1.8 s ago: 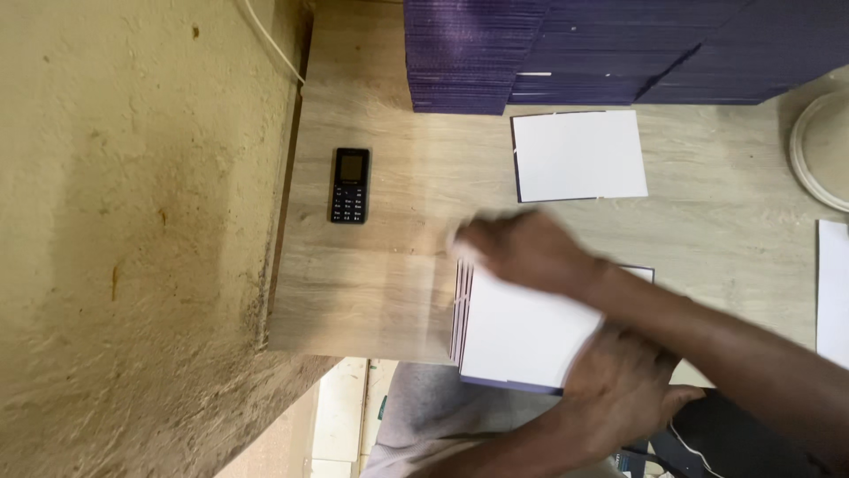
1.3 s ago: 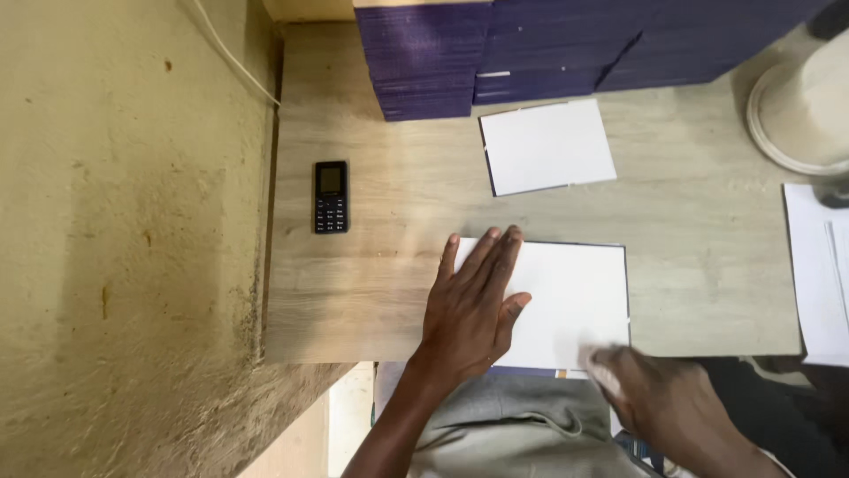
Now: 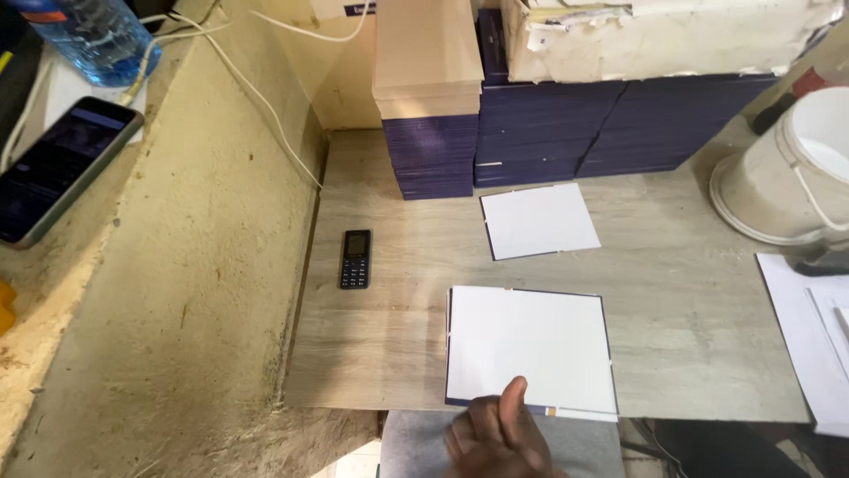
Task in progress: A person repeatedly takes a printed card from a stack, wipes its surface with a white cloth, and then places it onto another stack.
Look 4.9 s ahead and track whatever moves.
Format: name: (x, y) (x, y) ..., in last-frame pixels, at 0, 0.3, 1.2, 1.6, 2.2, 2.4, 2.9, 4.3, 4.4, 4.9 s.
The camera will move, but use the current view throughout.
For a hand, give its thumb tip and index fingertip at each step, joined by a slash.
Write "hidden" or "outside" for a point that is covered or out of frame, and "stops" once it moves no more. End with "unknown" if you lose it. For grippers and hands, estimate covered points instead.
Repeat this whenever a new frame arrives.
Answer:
crumpled white cloth: hidden (377, 333) (363, 306) stops
printed navy and white card: (529, 349) (529, 349) (584, 218) (553, 213) stops
white paper sheet: hidden (672, 310) (672, 310) (672, 310) (694, 346) (608, 373) (546, 372) (535, 420) (531, 392) (528, 323)
left hand: (507, 425)/(489, 428) (376, 321)/(392, 308) (501, 250)/(480, 205) (412, 270)/(410, 258) (506, 351)/(504, 347) (575, 372)/(568, 364) (527, 389)/(547, 395) (466, 398)/(473, 403) (452, 376)/(460, 376) (467, 326)/(469, 318)
right hand: (524, 388)/(502, 453) outside/(511, 435) (644, 195)/(636, 204) (695, 316)/(716, 303) (694, 350)/(708, 358) (616, 375)/(603, 344) (571, 381)/(531, 349) (619, 446)/(603, 430) (621, 413)/(614, 394) (594, 330)/(595, 311)

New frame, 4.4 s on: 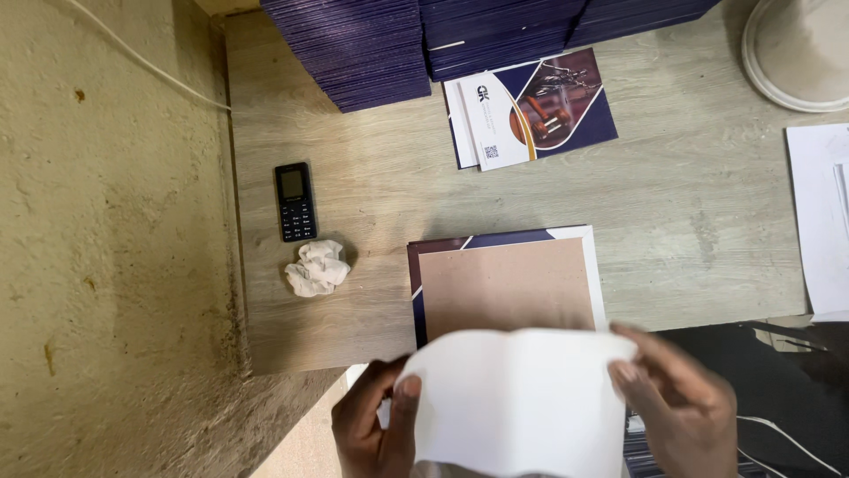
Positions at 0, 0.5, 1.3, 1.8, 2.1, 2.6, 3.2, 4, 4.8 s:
white paper sheet: (515, 402) (508, 300) (503, 297) (499, 299) (502, 301) (507, 302) stops
left hand: (416, 385)/(429, 371) (433, 298)/(435, 285) (431, 299)/(430, 278) (425, 289)/(423, 268) stops
right hand: (618, 378)/(610, 353) (587, 278)/(589, 254) (585, 276)/(584, 248) (590, 266)/(589, 250) (592, 267)/(592, 252) (596, 269)/(588, 254) (590, 273)/(592, 252) (588, 274)/(587, 253) (595, 278)/(598, 251)

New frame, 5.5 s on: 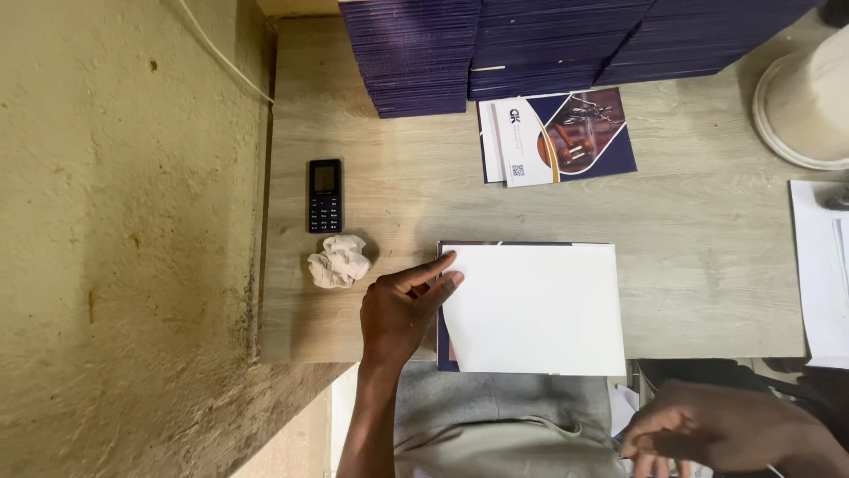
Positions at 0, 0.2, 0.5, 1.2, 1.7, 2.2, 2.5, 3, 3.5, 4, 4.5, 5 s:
crumpled white cloth: (338, 262) (338, 262) (345, 261) (491, 340) (449, 285) (476, 203) (490, 260) (501, 259) (512, 259) (588, 324) (588, 255) (501, 386)
white paper sheet: (533, 308) (533, 319) (568, 330) stops
left hand: (460, 281)/(453, 261) (463, 281)/(454, 261) (369, 295)/(348, 257) (484, 380)/(485, 355) (642, 322)/(599, 237) (618, 330)/(605, 251) (494, 305)/(468, 236) (492, 298)/(473, 238) (486, 312)/(489, 247) (492, 303)/(474, 240) (485, 307)/(478, 239) (525, 451)/(510, 385)
right hand: (655, 433)/(641, 445) (592, 395)/(550, 335) outside/(417, 474) (503, 403)/(496, 361) (463, 309)/(456, 312) (490, 236)/(464, 234) (489, 299)/(484, 286) (589, 355)/(589, 333) (516, 277)/(530, 269) (573, 349)/(590, 357) (571, 282)/(587, 284) (519, 407)/(488, 354)

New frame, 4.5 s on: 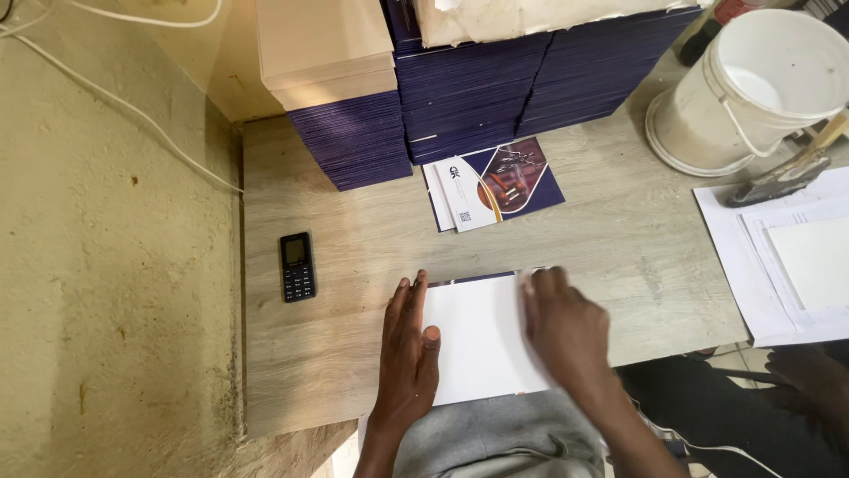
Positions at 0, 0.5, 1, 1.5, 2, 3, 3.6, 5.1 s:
crumpled white cloth: (528, 283) (460, 410) (340, 342) (374, 298) (374, 298) (375, 319) (376, 330) (359, 338)
printed navy and white card: (499, 183) (499, 183) (499, 183) (499, 183) (478, 220) hidden hidden hidden
printed navy and white card: (488, 337) (488, 337) (518, 361) (506, 178) (501, 178) (480, 181) stops
white paper sheet: (488, 339) (488, 339) (516, 361) (507, 176) (502, 176) (481, 181) stops
left hand: (433, 340)/(425, 284) (485, 462)/(462, 404) (354, 372)/(293, 340) (402, 278)/(386, 249) (463, 247)/(407, 180) (381, 355)/(374, 310) (380, 352)/(375, 338) (360, 364)/(340, 328)
right hand: (516, 308)/(532, 308) (475, 424)/(446, 383) (555, 414)/(535, 374) (543, 221)/(519, 205) (541, 219)/(575, 171) (598, 282)/(594, 273) (584, 293)/(575, 285) (756, 288)/(746, 253)

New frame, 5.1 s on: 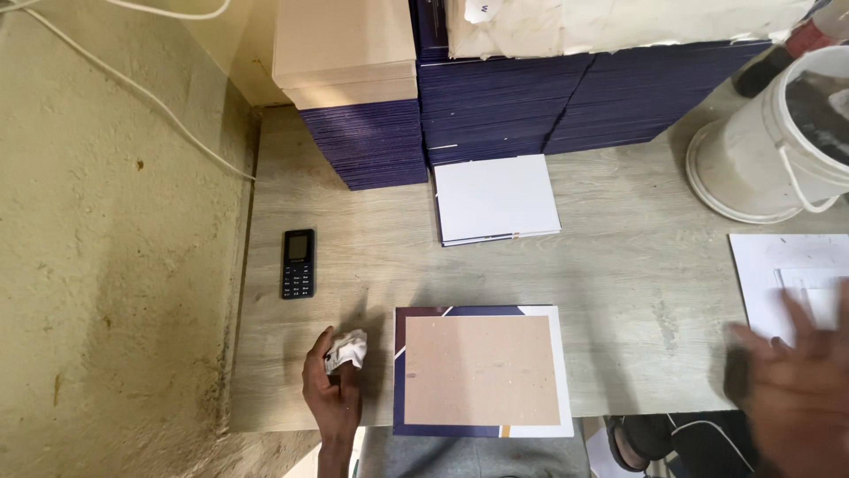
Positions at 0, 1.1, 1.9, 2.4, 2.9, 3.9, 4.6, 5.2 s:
crumpled white cloth: (346, 351) hidden hidden (322, 311) stops
left hand: (344, 377)/(329, 337) (372, 369)/(377, 336) (363, 357)/(364, 337) (408, 369)/(385, 333) (411, 371)/(388, 332) (421, 368)/(392, 328) (477, 377)/(475, 324) (478, 375)/(476, 327)
right hand: (783, 362)/(778, 321) (563, 377)/(574, 329) (567, 378)/(569, 334) (573, 374)/(567, 337) (546, 378)/(565, 331) (536, 389)/(567, 336) (471, 389)/(485, 325) (471, 388)/(484, 324)

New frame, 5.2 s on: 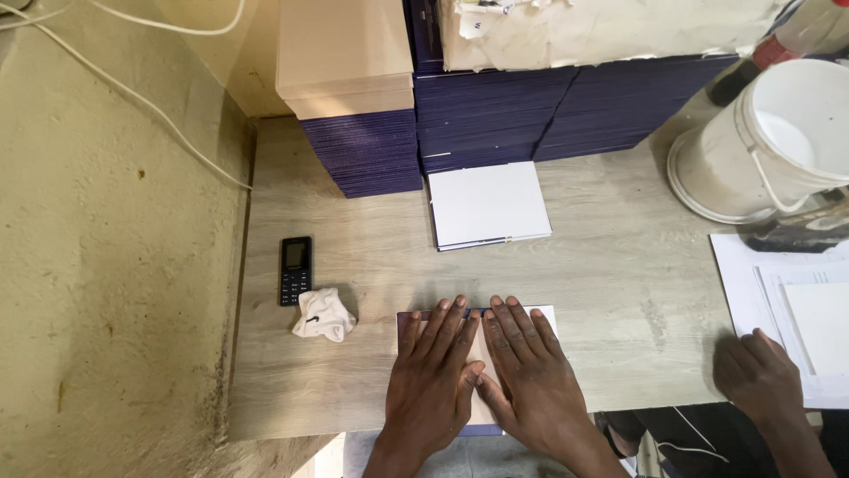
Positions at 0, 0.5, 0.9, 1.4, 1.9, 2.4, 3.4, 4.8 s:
white paper sheet: (820, 328) (820, 328) (820, 328) (820, 328) (613, 329) (589, 344) (434, 425) (471, 313)
left hand: (481, 374)/(478, 327) (480, 375)/(480, 327) (481, 374)/(479, 328) (482, 382)/(466, 329) (340, 420)/(331, 401) (470, 435)/(478, 433) (449, 445)/(450, 455) (417, 360)/(418, 341)
right hand: (475, 387)/(486, 324) (476, 387)/(486, 326) (476, 387)/(486, 325) (493, 391)/(500, 334) (623, 323)/(647, 324) (603, 347)/(631, 336) (526, 453)/(535, 437) (563, 353)/(561, 330)

